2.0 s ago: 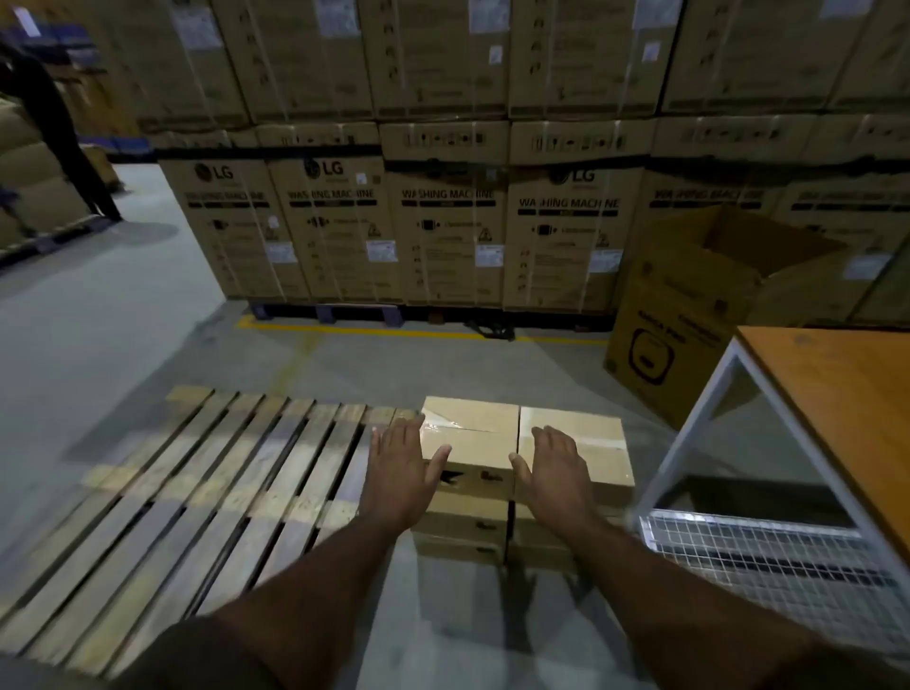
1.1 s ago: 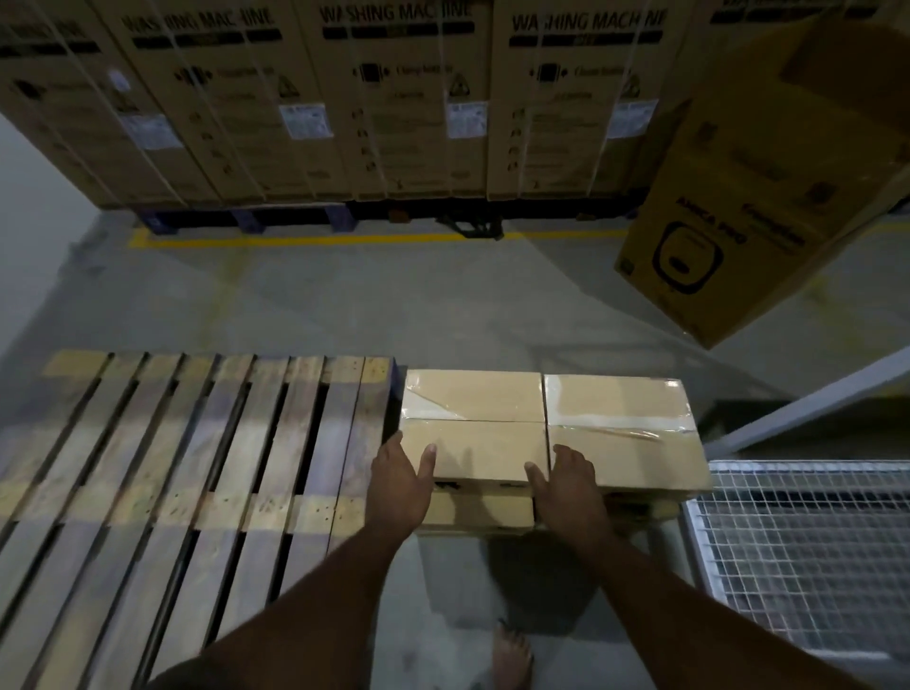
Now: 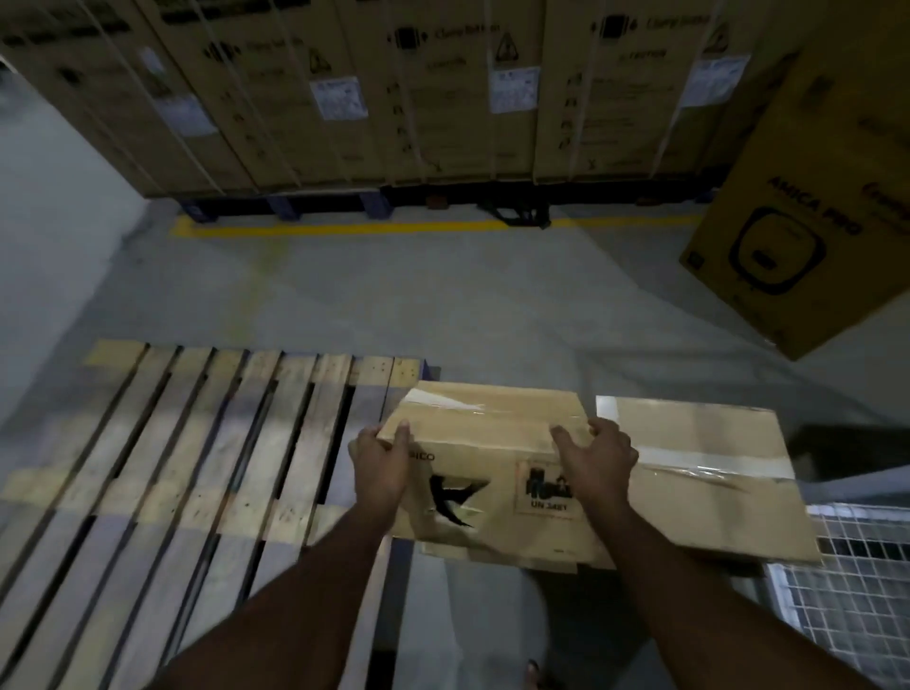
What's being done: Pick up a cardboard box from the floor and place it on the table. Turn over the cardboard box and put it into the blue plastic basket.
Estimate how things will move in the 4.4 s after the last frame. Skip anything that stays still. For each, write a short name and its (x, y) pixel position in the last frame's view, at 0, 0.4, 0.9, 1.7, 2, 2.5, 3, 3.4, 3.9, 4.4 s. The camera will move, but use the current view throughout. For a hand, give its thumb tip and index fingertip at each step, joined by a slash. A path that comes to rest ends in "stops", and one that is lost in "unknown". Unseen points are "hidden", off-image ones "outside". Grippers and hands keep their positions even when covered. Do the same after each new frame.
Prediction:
torn PICO cardboard box: (491, 469) (535, 451) hidden hidden hidden hidden hidden hidden hidden hidden
left hand: (406, 416)/(395, 430) (379, 371)/(353, 381) unknown
right hand: (555, 425)/(587, 421) (704, 410)/(743, 412) unknown

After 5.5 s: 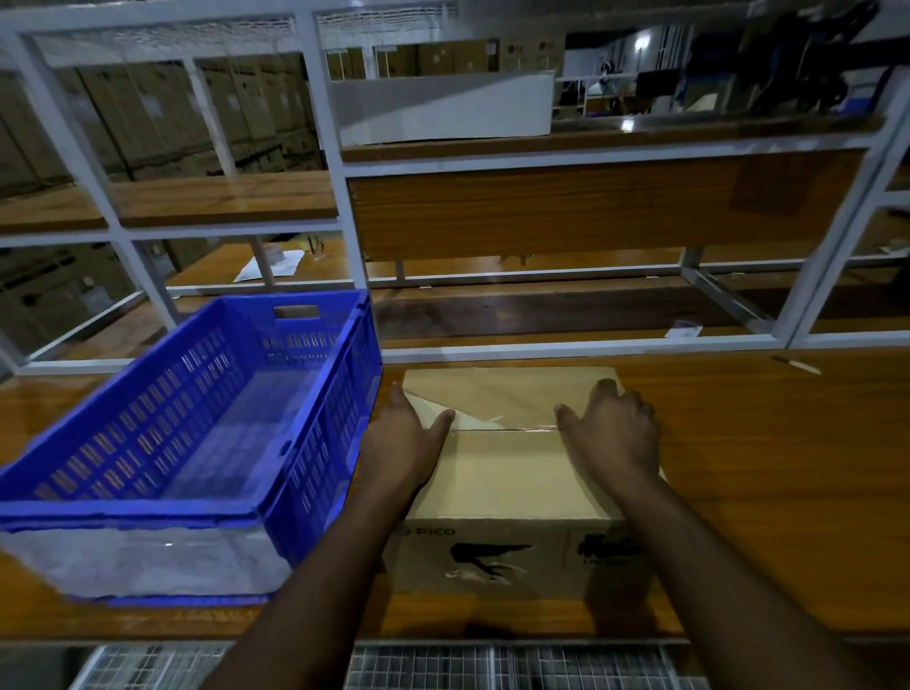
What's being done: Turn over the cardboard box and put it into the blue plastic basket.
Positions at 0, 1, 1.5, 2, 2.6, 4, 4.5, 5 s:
torn PICO cardboard box: (515, 477) (520, 430) (516, 431) (516, 431) (511, 430) (530, 463) stops
left hand: (446, 407)/(393, 377) (501, 383)/(474, 348) (489, 373)/(489, 352) (442, 372)/(420, 339) (444, 387)/(394, 344) (494, 432)/(473, 425) (501, 424)/(494, 394) (477, 408)/(436, 375)
right hand: (559, 405)/(600, 396) (526, 386)/(538, 369) (494, 374)/(486, 355) (552, 356)/(566, 370) (561, 364)/(635, 306) (537, 426)/(544, 425) (508, 420)/(515, 413) (546, 403)/(566, 396)

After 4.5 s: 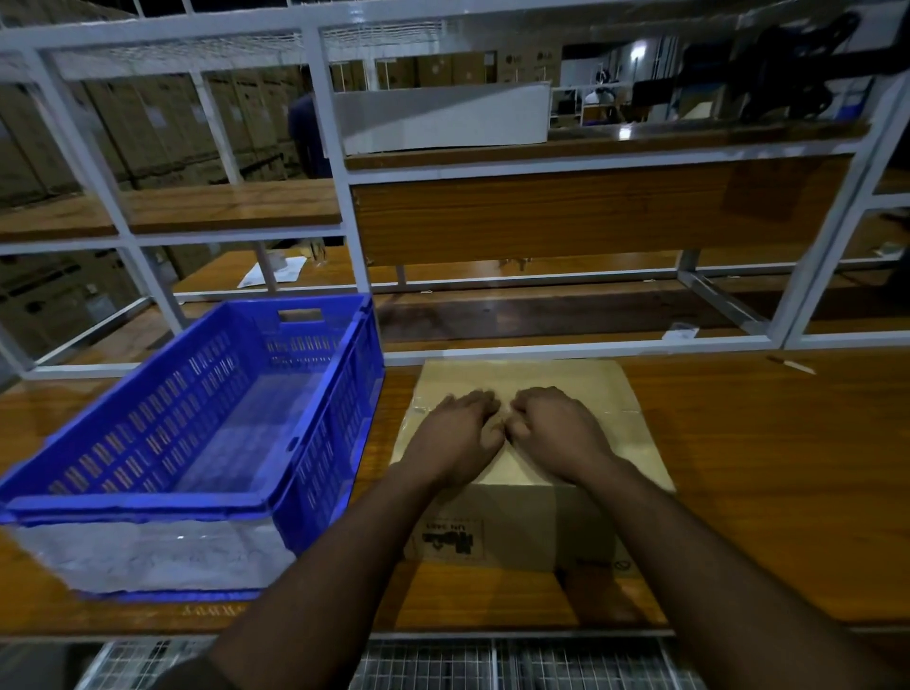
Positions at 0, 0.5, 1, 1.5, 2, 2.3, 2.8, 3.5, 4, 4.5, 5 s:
torn PICO cardboard box: (529, 458) (529, 458) (522, 444) (524, 463) (522, 443) (519, 439) (519, 439) (513, 441) (523, 431) (535, 398) (490, 410)
left hand: (502, 420)/(494, 392) (479, 405)/(438, 374) (457, 412)/(381, 367) (407, 426)/(378, 408) (409, 439)/(385, 417) (444, 386)/(426, 351) (448, 395)/(440, 373) (407, 401)/(396, 373) (393, 399)/(383, 374) (415, 418)/(436, 429) (432, 367)/(426, 323)
right hand: (508, 416)/(515, 411) (545, 401)/(565, 394) (585, 397)/(650, 364) (626, 415)/(699, 380) (632, 436)/(665, 418) (586, 388)/(592, 365) (548, 375)/(555, 385) (608, 398)/(616, 380) (623, 391)/(653, 380) (442, 364)/(471, 298) (469, 365)/(502, 324)

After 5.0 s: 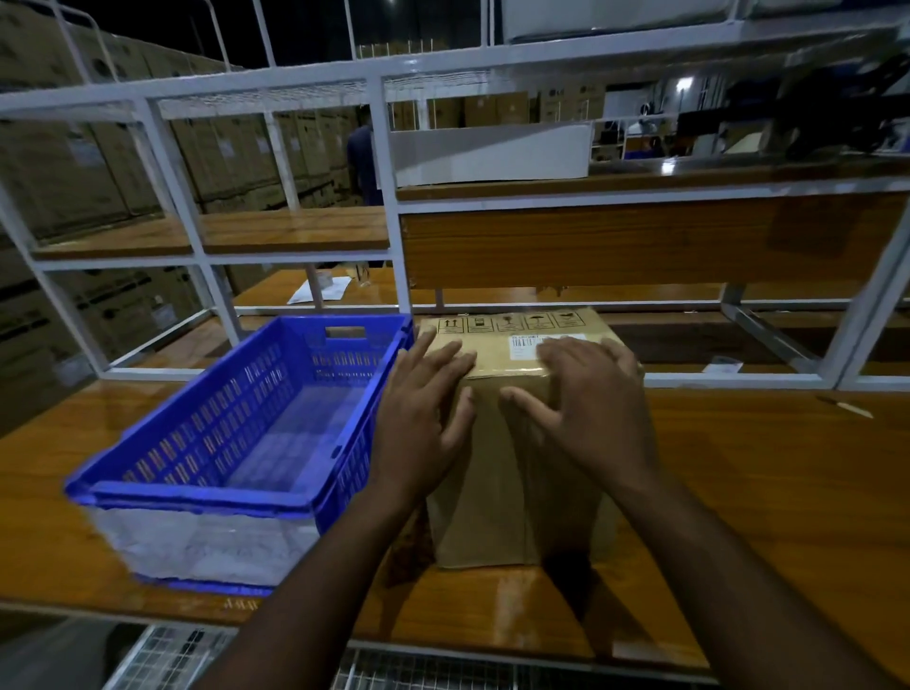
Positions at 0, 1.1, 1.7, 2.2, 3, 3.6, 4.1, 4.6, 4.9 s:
torn PICO cardboard box: (523, 431) (523, 434) (537, 426) (559, 421) (536, 436) (545, 434) (623, 419) (613, 395) (613, 351)
left hand: (470, 386)/(466, 346) (458, 499)/(448, 472) (451, 435)/(446, 425) (441, 331)/(443, 330) (489, 369)/(492, 357) (425, 401)/(388, 371) (466, 446)/(505, 455) (460, 338)/(483, 348) (439, 269)/(487, 273)
right hand: (506, 387)/(538, 350) (563, 485)/(613, 462) (616, 411)/(646, 385) (599, 325)/(621, 307) (547, 387)/(565, 367) (562, 387)/(590, 357) (778, 342)/(773, 379) (787, 389)/(703, 401) (757, 389)/(695, 384)

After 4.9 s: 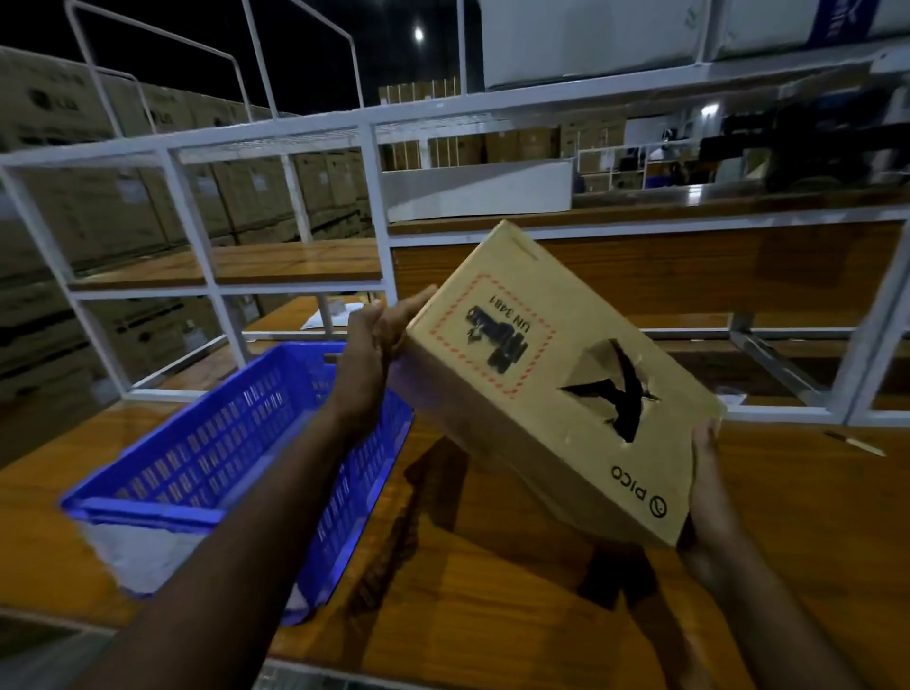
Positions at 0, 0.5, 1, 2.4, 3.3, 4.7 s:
torn PICO cardboard box: (557, 384) (447, 284) (259, 276) (281, 383) (284, 372) (282, 371)
left hand: (388, 305)/(436, 309) (315, 202)/(338, 218) (102, 191)/(103, 209) (192, 327)/(213, 320) (212, 320)/(227, 309) (269, 365)/(253, 318)
right hand: (708, 424)/(650, 418) (592, 354)/(541, 352) (382, 326)/(373, 336) (359, 342)/(346, 358) (358, 329)/(352, 340) (301, 352)/(309, 310)

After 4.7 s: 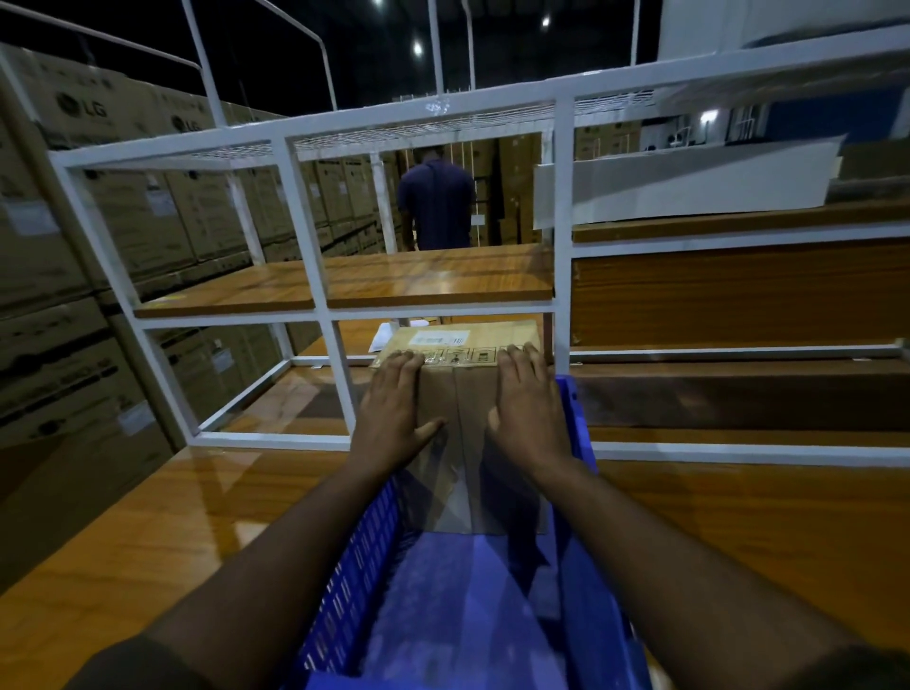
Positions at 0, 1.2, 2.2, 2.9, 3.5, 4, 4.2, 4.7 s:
left hand: (445, 419)/(419, 355) (371, 351)/(377, 363) (352, 334)/(382, 358) (405, 408)/(366, 371) (425, 422)/(378, 372) (444, 408)/(424, 350) (443, 407)/(424, 352) (425, 416)/(394, 351)
right hand: (493, 402)/(502, 345) (503, 352)/(522, 352) (592, 285)/(555, 327) (525, 413)/(550, 366) (517, 435)/(565, 389) (515, 402)/(511, 340) (517, 400)/(511, 340) (476, 417)/(482, 363)

